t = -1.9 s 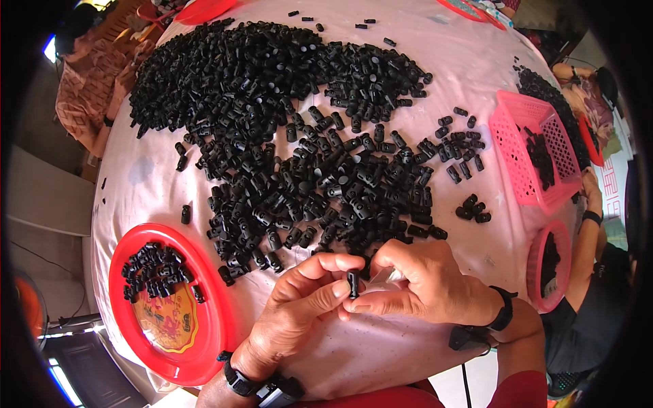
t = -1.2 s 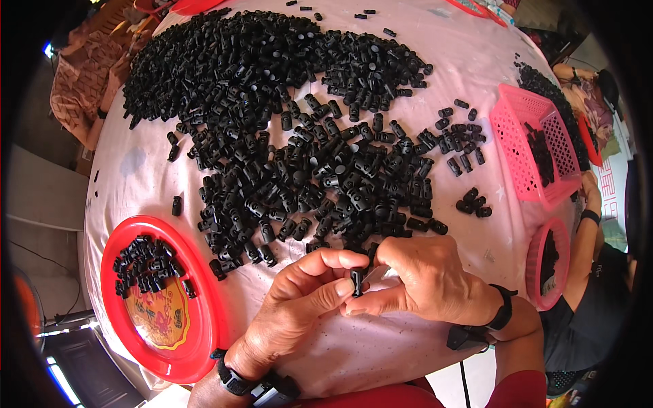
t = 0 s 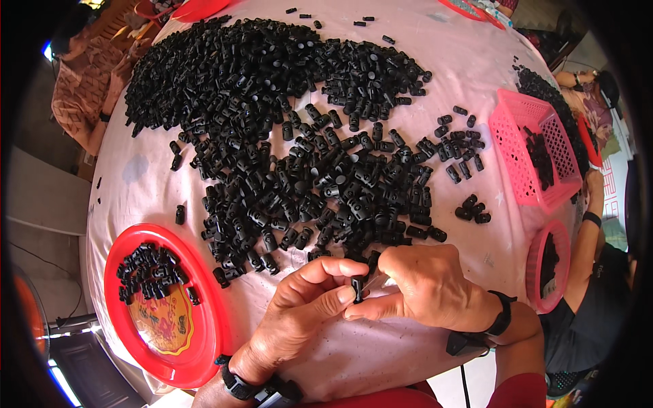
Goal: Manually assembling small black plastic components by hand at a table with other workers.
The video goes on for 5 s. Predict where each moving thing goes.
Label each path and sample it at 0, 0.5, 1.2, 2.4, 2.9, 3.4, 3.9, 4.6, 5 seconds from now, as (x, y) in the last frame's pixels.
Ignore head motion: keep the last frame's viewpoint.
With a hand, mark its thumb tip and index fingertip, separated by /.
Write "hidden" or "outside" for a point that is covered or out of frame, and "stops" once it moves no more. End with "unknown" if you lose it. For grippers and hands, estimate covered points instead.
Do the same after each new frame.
small metal trimming blade: (375, 283) (376, 281) (375, 283) (372, 291) (384, 306) (393, 307) (396, 301) (375, 284) (376, 283)
left hand: (352, 292)/(364, 265) (351, 291)/(363, 265) (352, 292)/(363, 268) (349, 294)/(361, 270) (336, 285)/(348, 267) (341, 287)/(354, 272) (337, 284)/(353, 266) (346, 289)/(363, 269) (348, 293)/(364, 267)
right hand: (353, 313)/(400, 279) (354, 313)/(401, 279) (352, 314)/(400, 281) (353, 318)/(394, 287) (356, 304)/(368, 280) (372, 306)/(350, 262) (360, 315)/(359, 270) (352, 315)/(390, 278) (351, 312)/(394, 279)

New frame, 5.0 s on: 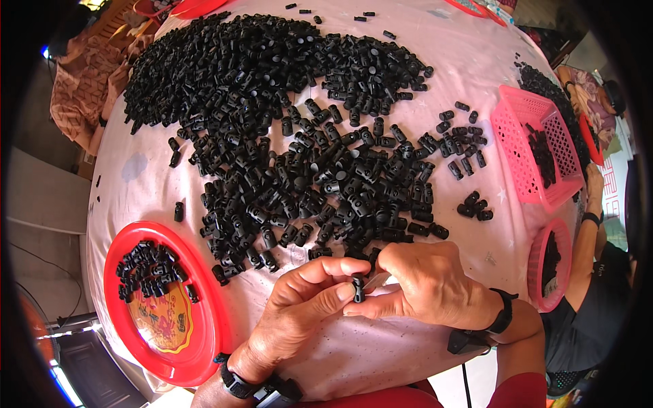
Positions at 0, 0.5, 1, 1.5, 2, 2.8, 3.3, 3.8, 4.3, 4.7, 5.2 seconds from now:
black plastic cord lock: (358, 290) (359, 289) (361, 289) (361, 289) (362, 291) (359, 292) (357, 276) (361, 290) stops
small metal trimming blade: (377, 282) (376, 281) (377, 281) (378, 282) (379, 284) (396, 294) (405, 281) (384, 285) (381, 282) stops
right hand: (351, 311)/(395, 277) (354, 309)/(397, 275) (353, 309)/(397, 277) (353, 312)/(400, 280) (354, 315)/(399, 284) (373, 305)/(349, 263) (371, 297)/(374, 265) (355, 317)/(386, 277) (354, 320)/(397, 281) stops

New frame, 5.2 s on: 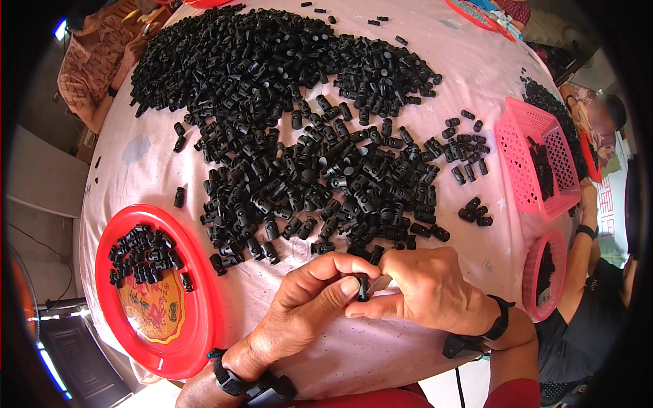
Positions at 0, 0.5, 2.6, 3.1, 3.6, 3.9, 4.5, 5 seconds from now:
black plastic cord lock: (362, 288) (364, 289) (362, 289) (357, 278) (360, 279) (365, 279) (365, 282) (282, 283)
small metal trimming blade: (380, 283) (383, 281) (381, 281) (398, 298) (414, 278) (411, 280) (414, 281) (415, 229)
left hand: (355, 283)/(374, 269) (357, 285)/(375, 272) (357, 285)/(375, 274) (354, 284)/(364, 264) (344, 278)/(356, 264) (349, 284)/(359, 267) (353, 287)/(362, 269) (263, 285)/(276, 261)
right hand: (354, 314)/(398, 282) (351, 316)/(402, 281) (352, 314)/(395, 280) (370, 292)/(377, 274) (376, 287)/(367, 261) (377, 289)/(366, 262) (377, 293)/(372, 263) (397, 236)/(409, 232)

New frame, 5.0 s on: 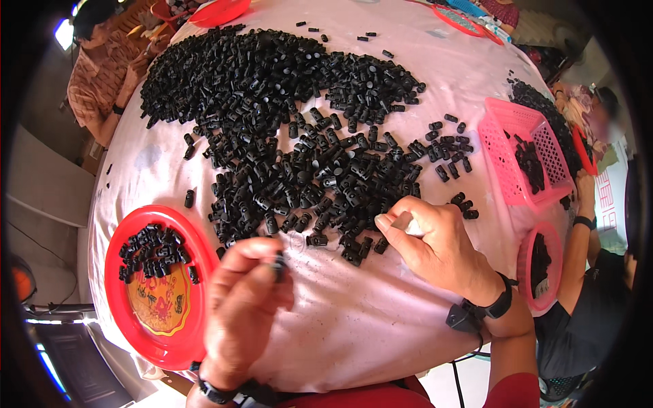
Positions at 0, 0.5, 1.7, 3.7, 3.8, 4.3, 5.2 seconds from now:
small metal trimming blade: (401, 221) (377, 238) (388, 258) (373, 267) stops
left hand: (262, 267)/(274, 247) (194, 273)/(190, 252) (346, 267)/(354, 256) (345, 273)/(360, 255) stops
right hand: (384, 228)/(396, 225) (381, 247)/(388, 233) (371, 271)/(362, 250) (353, 301)/(380, 262) (353, 300)/(382, 262) (351, 297)/(392, 263) (353, 297)/(393, 264)

